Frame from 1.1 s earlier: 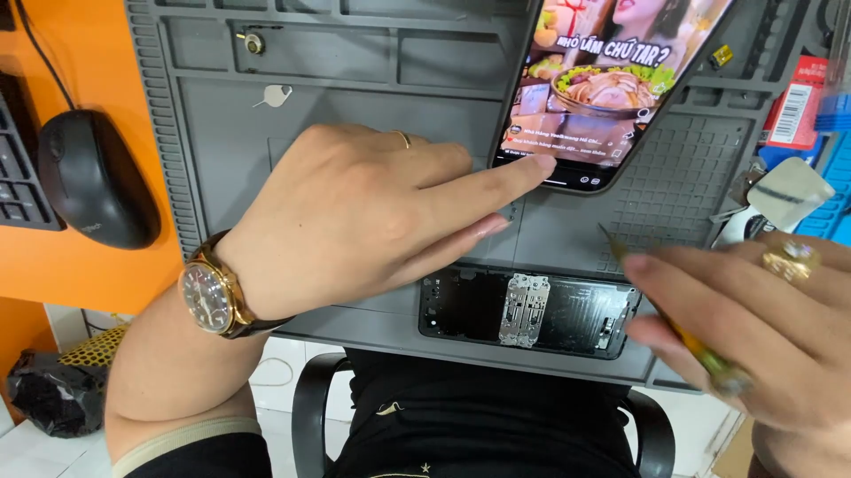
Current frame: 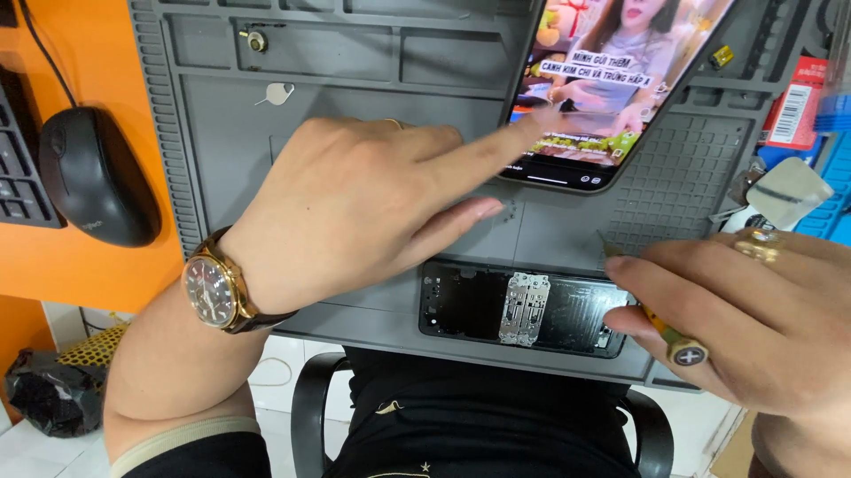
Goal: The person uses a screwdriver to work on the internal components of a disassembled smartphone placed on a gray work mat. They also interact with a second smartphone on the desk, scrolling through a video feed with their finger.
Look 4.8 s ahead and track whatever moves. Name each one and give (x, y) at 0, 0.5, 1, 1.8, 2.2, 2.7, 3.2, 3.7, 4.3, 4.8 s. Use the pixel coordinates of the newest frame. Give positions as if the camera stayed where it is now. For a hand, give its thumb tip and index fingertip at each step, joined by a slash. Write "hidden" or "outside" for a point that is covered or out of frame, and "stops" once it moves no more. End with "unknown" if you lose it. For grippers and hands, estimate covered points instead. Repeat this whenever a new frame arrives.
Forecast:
yellow precision screwdriver: (650, 312) (651, 309) (650, 336) (715, 414) (689, 362) (677, 351) (693, 358) (690, 322) (665, 296) (668, 297)
left hand: (491, 197)/(542, 111) (491, 190)/(541, 89) (488, 192)/(547, 99) (488, 193)/(546, 108) (490, 197)/(547, 112) (489, 196)/(547, 110) (489, 198)/(527, 68) (495, 199)/(533, 65) stops
right hand: (613, 325)/(620, 277) (613, 320)/(617, 274) (615, 327)/(624, 294) (642, 395)/(652, 336) (633, 351)/(636, 301) (620, 339)/(625, 293) (630, 359)/(630, 293) (625, 312)/(626, 264) (613, 292)/(625, 255) (614, 286)/(626, 255)

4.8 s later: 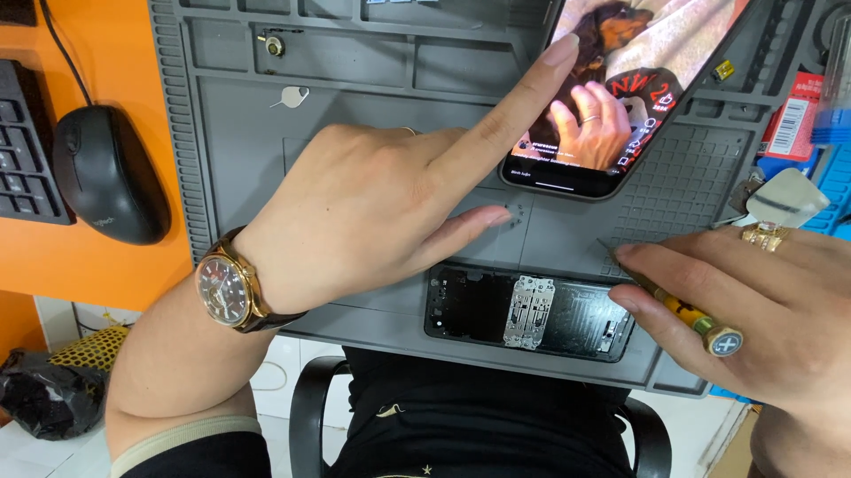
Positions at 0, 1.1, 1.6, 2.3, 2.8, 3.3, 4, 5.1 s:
left hand: (500, 207)/(545, 74) (501, 203)/(561, 116) (503, 207)/(567, 142) (502, 207)/(562, 145) (500, 205)/(561, 142) (500, 206)/(557, 146) (496, 189)/(544, 77) (489, 165)/(503, 28)

